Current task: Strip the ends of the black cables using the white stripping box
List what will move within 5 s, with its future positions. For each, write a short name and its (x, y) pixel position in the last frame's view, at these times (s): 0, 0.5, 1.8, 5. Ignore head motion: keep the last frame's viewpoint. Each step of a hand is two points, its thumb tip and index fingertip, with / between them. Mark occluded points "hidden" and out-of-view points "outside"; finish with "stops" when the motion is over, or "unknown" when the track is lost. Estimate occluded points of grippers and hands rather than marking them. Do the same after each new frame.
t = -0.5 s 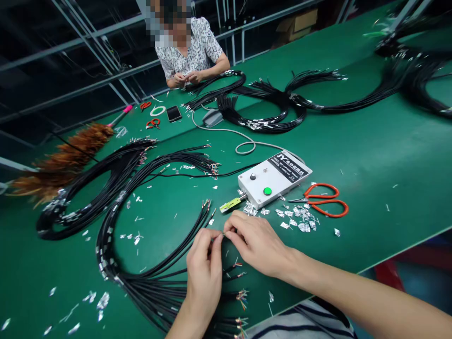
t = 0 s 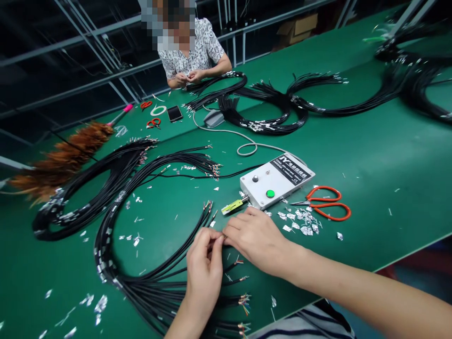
black cable: (223, 236) (224, 238) (218, 215) (213, 248)
left hand: (219, 236)/(225, 244) (219, 237)/(223, 246) (220, 211)/(220, 218) (217, 251)/(217, 251)
right hand: (222, 236)/(230, 239) (228, 237)/(234, 239) (236, 198)/(238, 206) (235, 253)/(232, 246)

